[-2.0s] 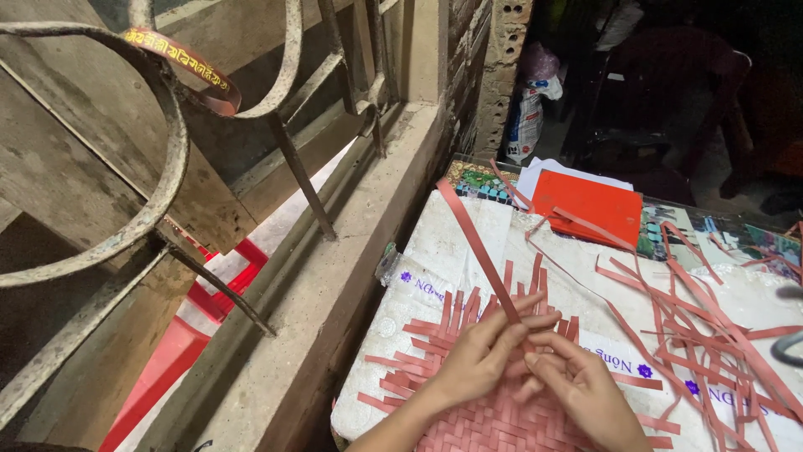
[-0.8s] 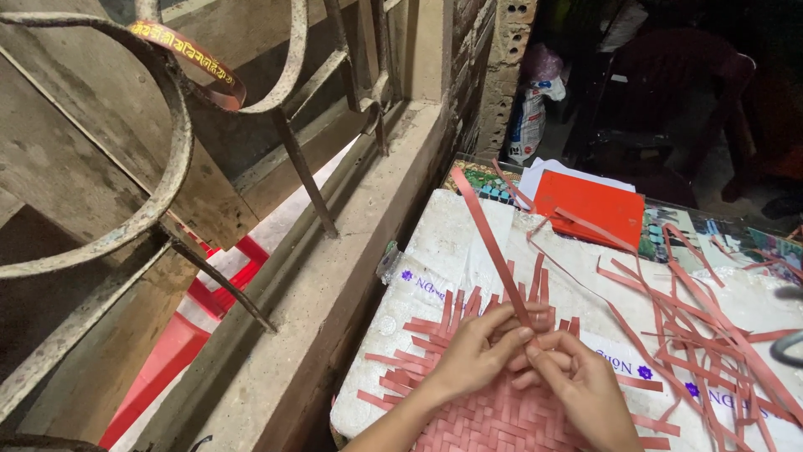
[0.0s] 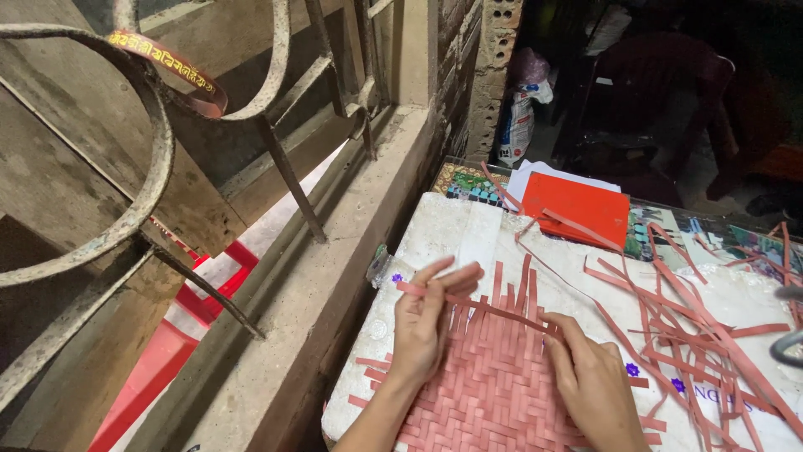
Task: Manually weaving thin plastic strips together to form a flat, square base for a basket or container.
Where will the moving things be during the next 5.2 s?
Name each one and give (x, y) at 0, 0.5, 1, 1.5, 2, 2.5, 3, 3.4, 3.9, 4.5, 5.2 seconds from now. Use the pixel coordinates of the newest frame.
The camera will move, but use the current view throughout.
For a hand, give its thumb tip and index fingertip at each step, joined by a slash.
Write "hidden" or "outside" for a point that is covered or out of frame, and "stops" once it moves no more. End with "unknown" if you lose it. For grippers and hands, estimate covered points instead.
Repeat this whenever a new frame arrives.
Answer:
pink plastic strip: (502, 314) (506, 319) (510, 328) (533, 297) (540, 289) (537, 291) (518, 298) (516, 301) (544, 294) (549, 304) (529, 333)
left hand: (440, 283)/(454, 260) (423, 284)/(443, 256) (433, 291)/(441, 258) (403, 275)/(398, 240) (444, 301)/(450, 285) (455, 297)/(450, 279) (462, 303)/(460, 302) (476, 304)/(461, 276) (477, 296)/(472, 286) (479, 301)/(472, 304) (489, 318)/(479, 320)
right hand: (550, 340)/(543, 319) (542, 339)/(535, 334) (534, 343)/(529, 336) (563, 334)/(560, 317) (569, 330)/(565, 313) (564, 329)/(559, 311) (546, 332)/(537, 315) (543, 332)/(534, 316) (536, 350)/(519, 343) (540, 334)/(528, 322) (555, 360)/(543, 369)

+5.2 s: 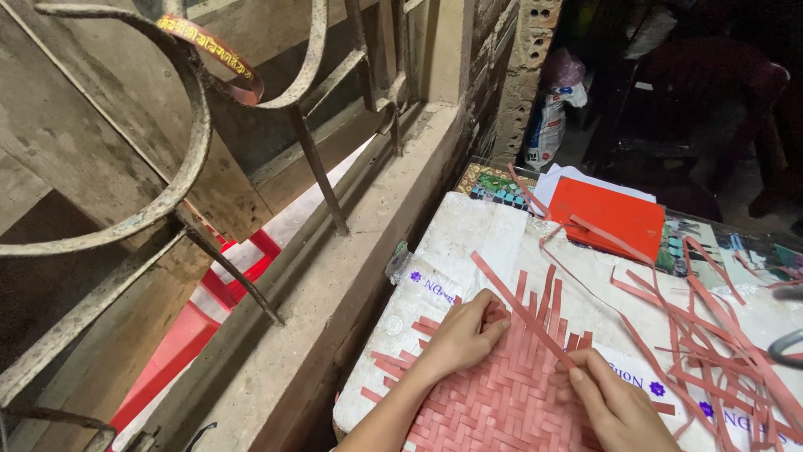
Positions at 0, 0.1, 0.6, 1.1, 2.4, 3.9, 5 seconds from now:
pink plastic strip: (546, 339) (549, 337) (542, 325) (544, 316) (528, 350) hidden hidden
left hand: (505, 321)/(495, 322) (506, 321)/(492, 323) (507, 322)/(492, 320) (495, 339)/(512, 337) (475, 294)/(482, 264) (508, 407)/(504, 343) (509, 408)/(509, 342)
right hand: (572, 368)/(558, 376) (568, 364)/(567, 379) (563, 362)/(563, 374) (566, 352)/(559, 350) (558, 362)/(545, 350) (534, 368)/(534, 364) (535, 371)/(529, 353)

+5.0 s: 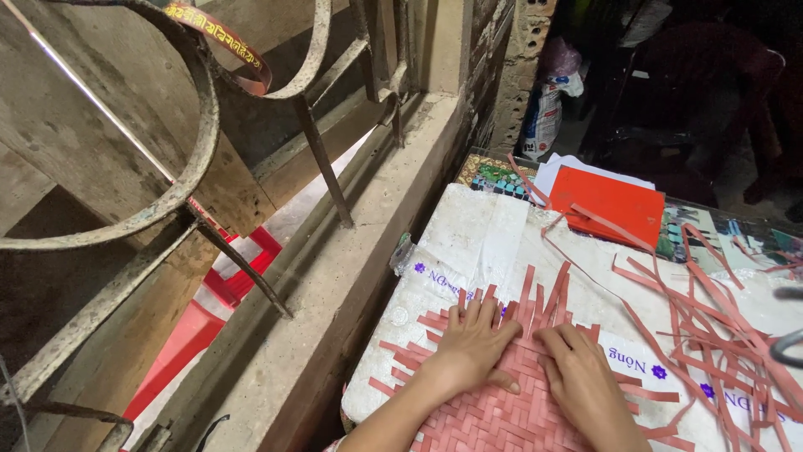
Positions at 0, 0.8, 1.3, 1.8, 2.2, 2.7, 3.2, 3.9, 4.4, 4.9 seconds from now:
left hand: (518, 393)/(516, 329) (525, 358)/(554, 343) (512, 321)/(522, 331) (514, 321)/(526, 330) (514, 320)/(526, 331) (519, 332)/(536, 338) (479, 303)/(502, 282) (512, 412)/(502, 310) (510, 409)/(495, 316) (509, 408)/(496, 320)
right hand: (542, 356)/(536, 339) (576, 353)/(587, 339) (585, 321)/(584, 309) (538, 332)/(557, 294) (542, 332)/(544, 311) (540, 379)/(526, 357) (548, 362)/(551, 348) (526, 384)/(547, 353) (525, 385)/(547, 353) (525, 383)/(550, 362)

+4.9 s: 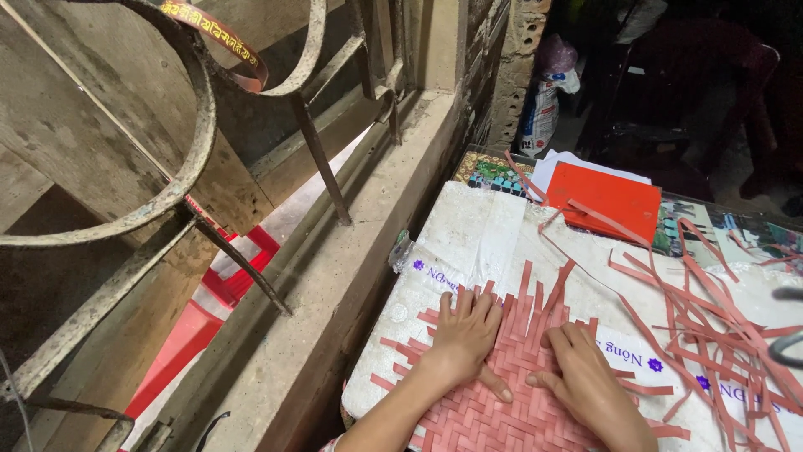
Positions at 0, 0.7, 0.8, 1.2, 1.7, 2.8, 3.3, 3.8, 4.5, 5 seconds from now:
left hand: (508, 402)/(495, 315) (562, 375)/(580, 346) (559, 376)/(580, 346) (546, 356)/(575, 351) (539, 344)/(557, 348) (542, 347)/(558, 354) (544, 344)/(559, 349) (547, 339)/(558, 348) (555, 370)/(564, 314) (535, 397)/(513, 317)
right hand: (523, 378)/(548, 357) (605, 352)/(623, 369) (597, 357)/(621, 372) (617, 325)/(609, 340) (597, 315)/(582, 337) (572, 329)/(587, 318) (570, 331)/(588, 308) (558, 390)/(549, 358) (590, 358)/(595, 357) (560, 386)/(565, 359)

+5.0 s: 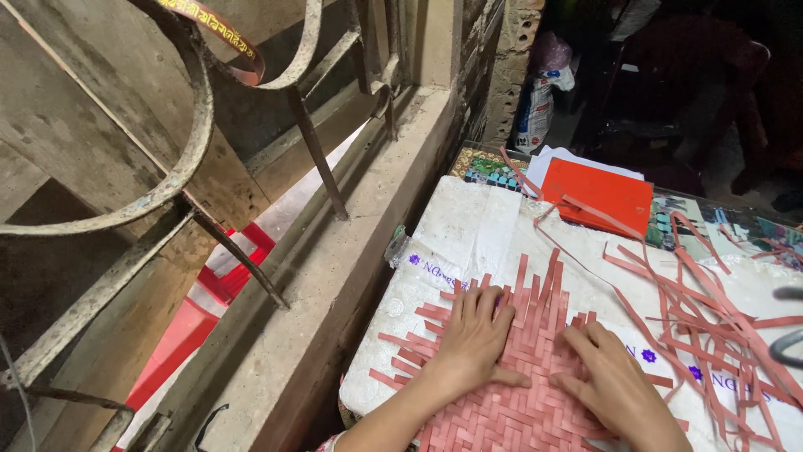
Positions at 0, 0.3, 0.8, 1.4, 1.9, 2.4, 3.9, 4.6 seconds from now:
left hand: (529, 387)/(507, 309) (522, 409)/(511, 312) (525, 412)/(513, 316) (524, 408)/(513, 324) (525, 406)/(511, 326) (526, 408)/(517, 319) (503, 296)/(497, 283) (451, 288)/(456, 290)
right hand: (553, 376)/(558, 350) (548, 380)/(551, 328) (546, 381)/(551, 335) (546, 381)/(549, 334) (548, 381)/(550, 337) (549, 381)/(550, 343) (549, 381)/(549, 346) (547, 374)/(557, 325)

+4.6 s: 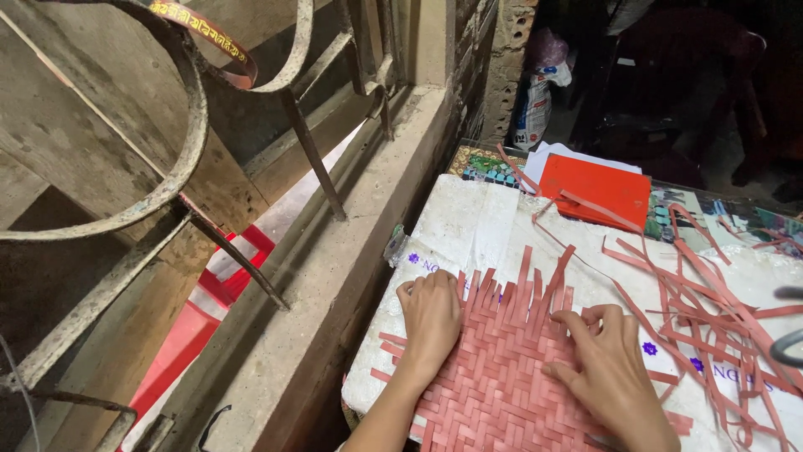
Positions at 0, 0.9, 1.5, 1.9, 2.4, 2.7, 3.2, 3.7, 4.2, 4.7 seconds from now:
left hand: (449, 285)/(453, 287) (459, 280)/(459, 264) (457, 285)/(461, 272) (450, 295)/(463, 269) (458, 292)/(470, 270) (456, 292)/(469, 268) (460, 285)/(467, 271) (468, 298)/(477, 269) (541, 378)/(558, 347) (556, 416)/(600, 408)
right hand: (546, 368)/(555, 319) (461, 404)/(446, 371) (464, 408)/(441, 396) (472, 391)/(451, 372) (466, 390)/(450, 372) (462, 385)/(450, 373) (462, 382)/(452, 367) (458, 385)/(453, 370) (610, 411)/(624, 419) (587, 427)/(595, 417)

